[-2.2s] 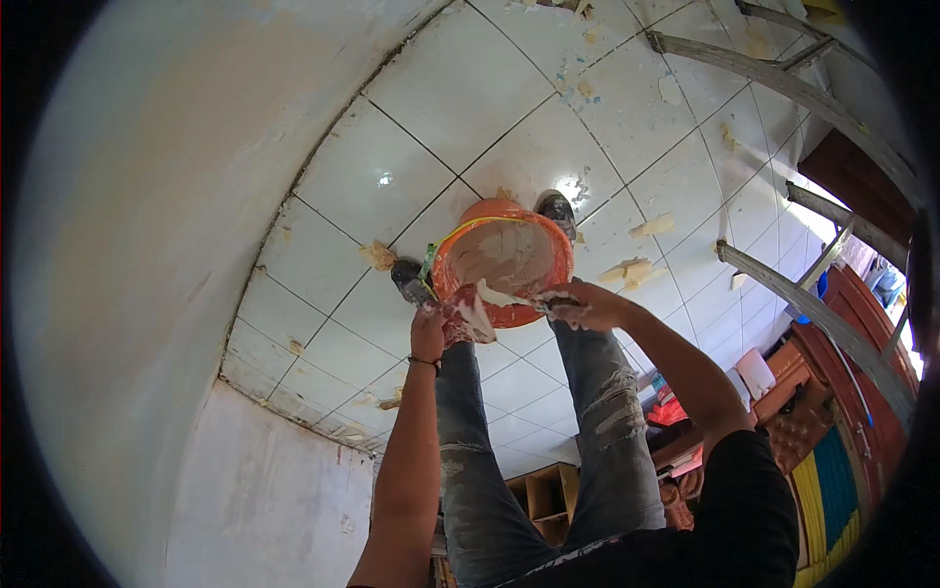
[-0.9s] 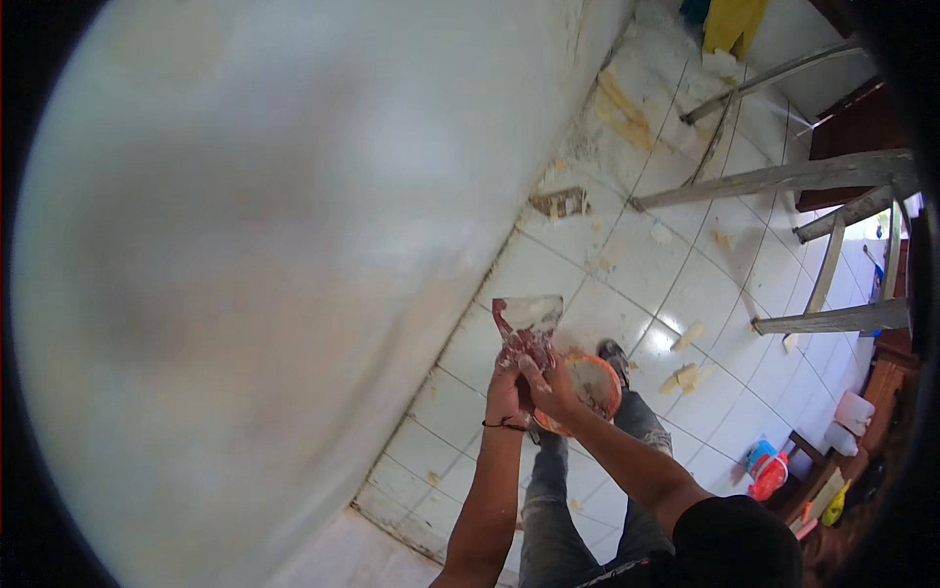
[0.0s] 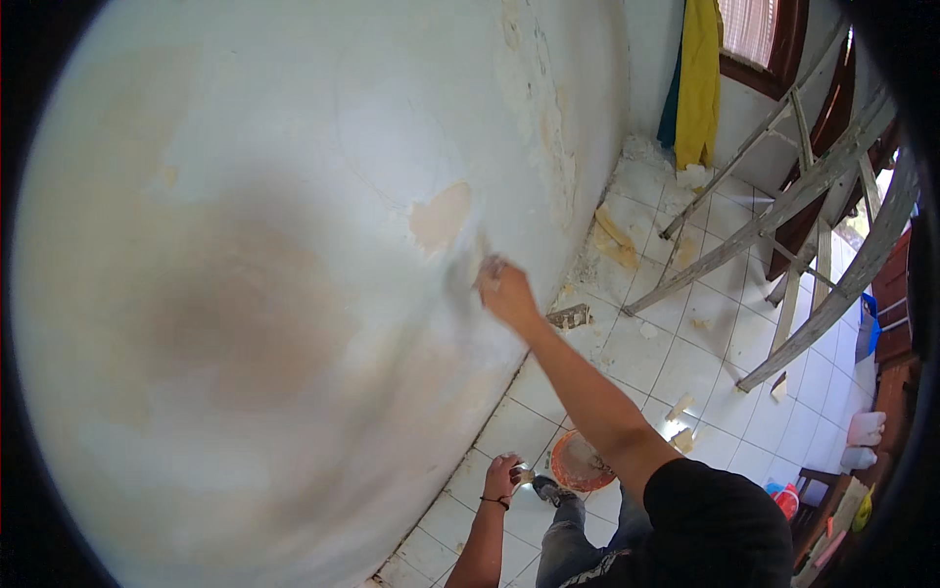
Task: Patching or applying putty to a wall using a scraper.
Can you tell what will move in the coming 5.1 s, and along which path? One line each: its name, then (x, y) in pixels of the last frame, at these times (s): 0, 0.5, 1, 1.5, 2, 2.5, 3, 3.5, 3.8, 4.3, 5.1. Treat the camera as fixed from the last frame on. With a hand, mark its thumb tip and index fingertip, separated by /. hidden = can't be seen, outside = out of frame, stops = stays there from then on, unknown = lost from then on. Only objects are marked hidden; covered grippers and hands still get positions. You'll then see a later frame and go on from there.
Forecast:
wide red putty scraper: (486, 265) (416, 252) (460, 216) (410, 316) (390, 237) (326, 130) (326, 88) (298, 26) (320, 173) (222, 112) (284, 227)
left hand: (512, 457)/(512, 459) (509, 480)/(511, 482) (503, 488)/(503, 490) (489, 487)/(488, 491) (474, 506)/(477, 513) (489, 494)/(492, 501) (490, 489)/(494, 497) (486, 491)/(490, 499) (485, 499)/(487, 506) (494, 492)/(496, 500) (256, 367)/(189, 383)
right hand: (474, 281)/(476, 280) (422, 296)/(422, 273) (453, 234)/(458, 238) (424, 330)/(426, 310) (412, 272)/(412, 245) (348, 194)/(343, 156) (340, 126)/(351, 111) (316, 102)/(312, 55) (355, 195)/(339, 159) (246, 158)/(254, 131) (330, 231)/(305, 200)

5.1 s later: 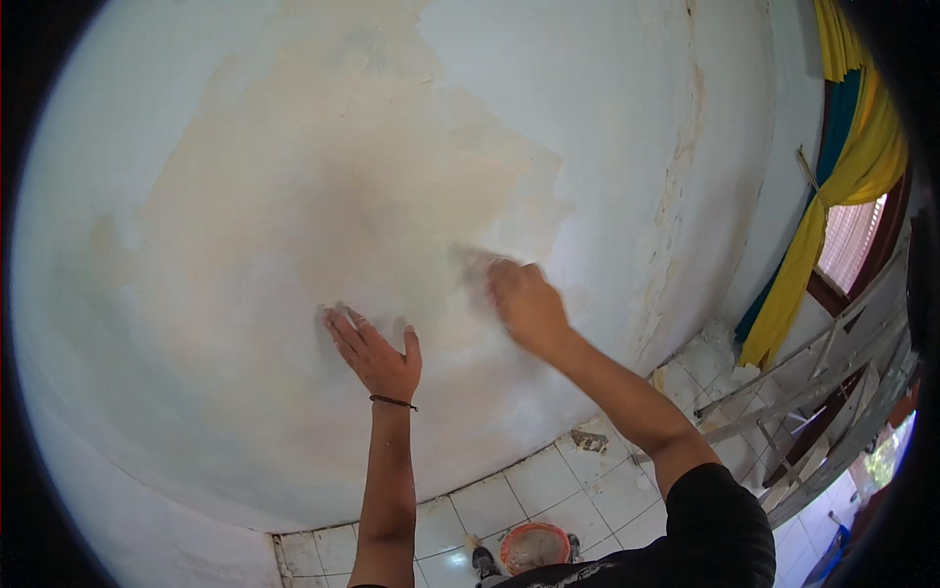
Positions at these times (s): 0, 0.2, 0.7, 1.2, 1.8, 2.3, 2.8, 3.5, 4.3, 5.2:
wide red putty scraper: (482, 266) (539, 160) (468, 318) outside outside outside (584, 5) outside (443, 10) outside
left hand: (404, 329)/(352, 306) (408, 324)/(349, 308) (406, 339)/(357, 311) (403, 342)/(348, 316) (411, 341)/(357, 311) (412, 347)/(359, 316) unknown
right hand: (507, 287)/(503, 260) (536, 194)/(541, 172) (492, 331)/(488, 317) (528, 37)/(530, 9) outside outside (576, 25)/(576, 20) (541, 2)/outside (477, 36)/(475, 28) outside

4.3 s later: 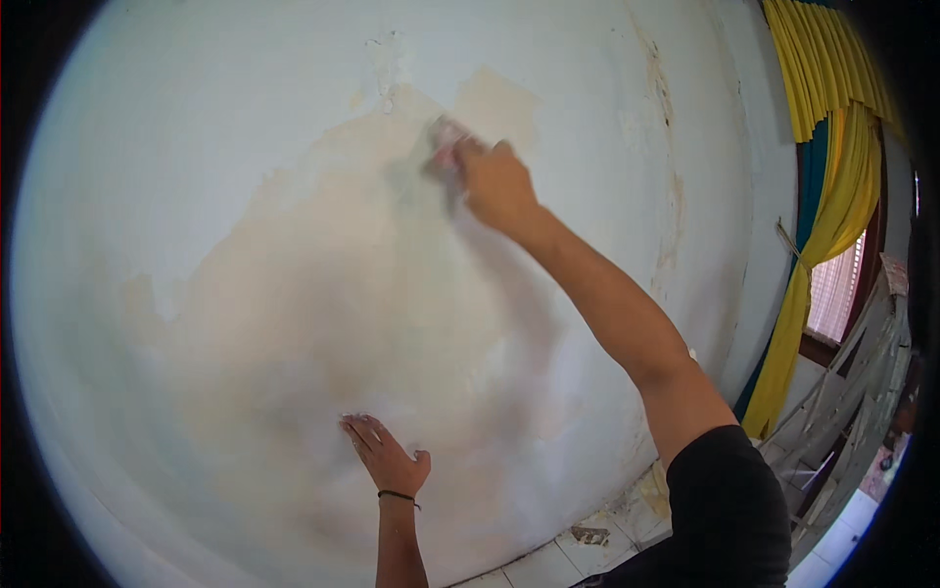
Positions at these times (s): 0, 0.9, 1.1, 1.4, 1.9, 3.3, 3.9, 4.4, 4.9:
wide red putty scraper: (451, 143) (476, 48) (403, 67) (416, 107) (469, 113) (385, 158) (337, 137) (466, 133) (385, 99)
right hand: (479, 169)/(477, 161) (473, 85)/(474, 74) (419, 97)/(420, 86) (441, 128)/(424, 104) (478, 130)/(466, 111) (424, 162)/(400, 133) (372, 151)/(370, 142) (467, 119)/(469, 133) (401, 135)/(393, 104)

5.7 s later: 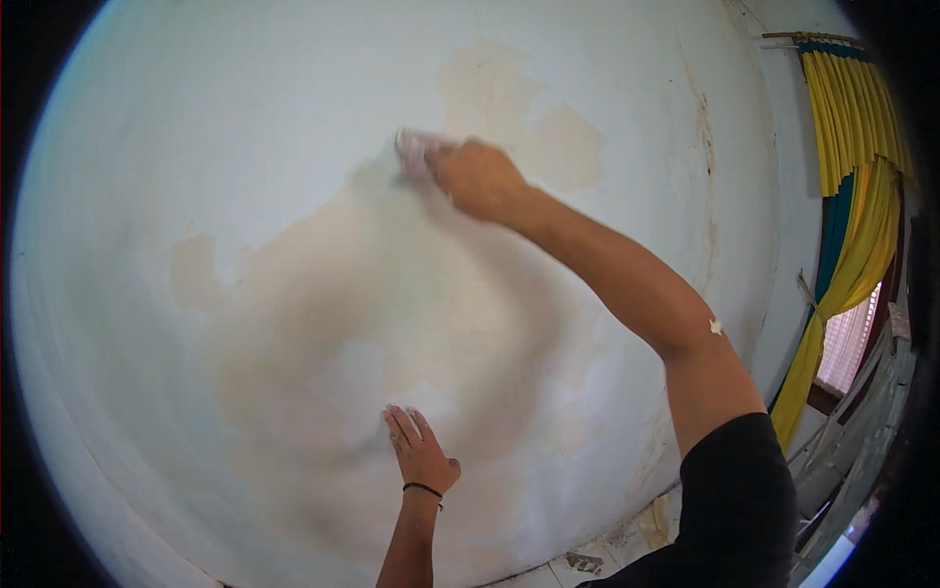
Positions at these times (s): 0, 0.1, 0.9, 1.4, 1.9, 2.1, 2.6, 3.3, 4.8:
wide red putty scraper: (421, 151) (422, 204) (537, 126) (450, 99) (532, 107) (550, 105) (523, 217) (439, 220) (454, 391)
right hand: (450, 169)/(443, 161) (470, 201)/(453, 187) (548, 149)/(544, 138) (461, 134)/(462, 119) (545, 136)/(543, 118) (551, 126)/(549, 116) (544, 237)/(533, 211) (464, 249)/(455, 220) (477, 416)/(468, 391)

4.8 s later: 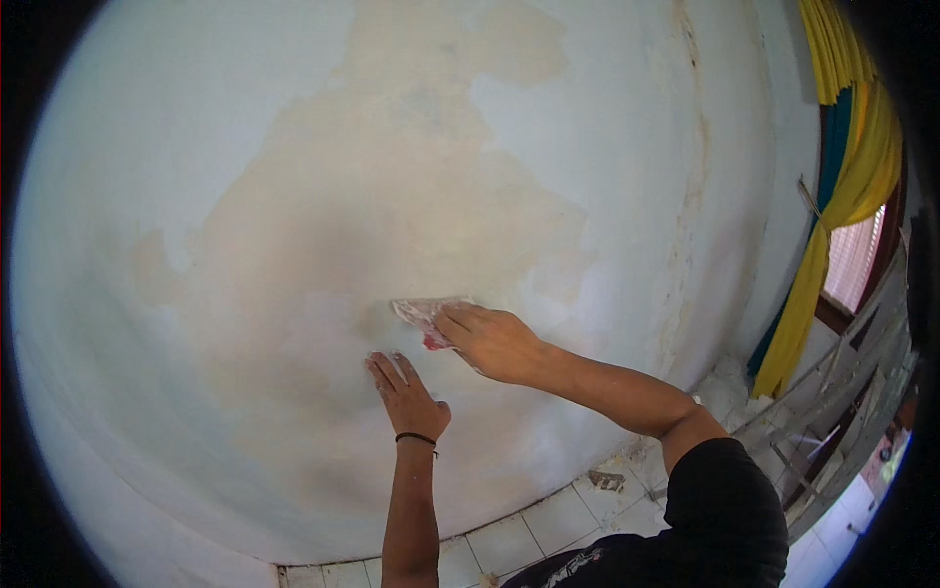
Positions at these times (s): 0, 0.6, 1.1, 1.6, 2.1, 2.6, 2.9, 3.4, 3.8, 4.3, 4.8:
wide red putty scraper: (430, 318) (609, 266) (493, 406) (458, 287) (568, 404) (559, 310) (540, 398) (566, 360) (585, 405) (588, 394) (585, 405)
left hand: (434, 399)/(394, 357) (430, 399)/(388, 356) (434, 396)/(394, 352) (431, 393)/(399, 352) (432, 390)/(394, 350) (418, 400)/(376, 358) (410, 400)/(376, 352) (402, 395)/(374, 350) (401, 396)/(372, 352) (395, 399)/(367, 353) (403, 397)/(374, 351)
right hand: (459, 342)/(445, 316) (604, 275)/(605, 265) (517, 423)/(504, 407) (471, 334)/(469, 300) (569, 411)/(564, 408) (561, 346)/(562, 321) (557, 420)/(551, 407) (565, 390)/(564, 374) (582, 415)/(584, 405) (585, 403)/(590, 392) (587, 410)/(588, 403)

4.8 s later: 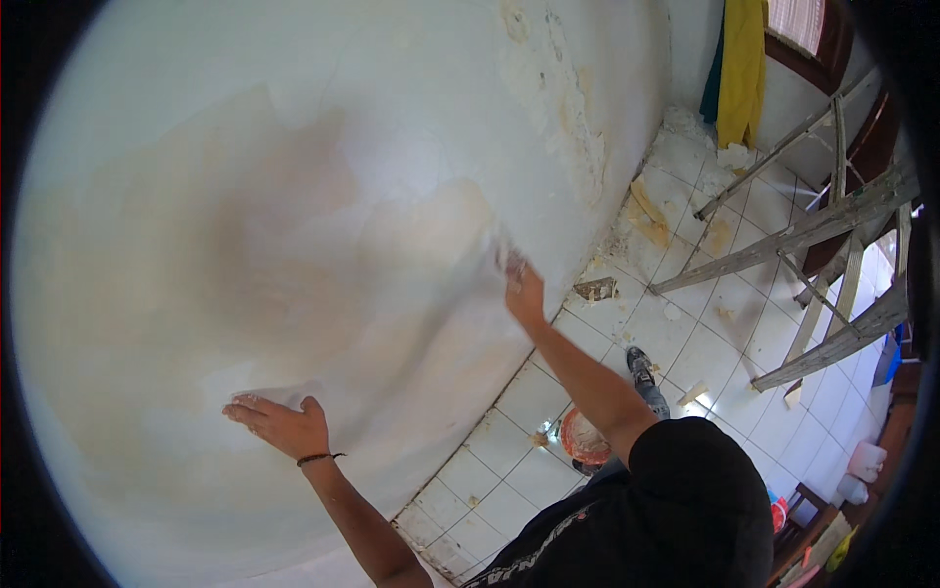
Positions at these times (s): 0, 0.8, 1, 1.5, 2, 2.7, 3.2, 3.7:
wide red putty scraper: (508, 257) (434, 270) (464, 239) (469, 248) (430, 274) (453, 206) (429, 299) (397, 317)
left hand: (297, 397)/(235, 390) (364, 390)/(305, 388) (432, 348)/(383, 317) (403, 305)/(354, 255) (381, 308)/(349, 259) (396, 353)/(366, 309) (387, 343)/(351, 298) (388, 345)/(348, 303)
right hand: (513, 263)/(512, 251) (459, 290)/(449, 272) (491, 263)/(480, 242) (489, 266)/(480, 241) (459, 291)/(435, 275) (476, 240)/(466, 213) (464, 314)/(444, 295) (416, 346)/(399, 324)

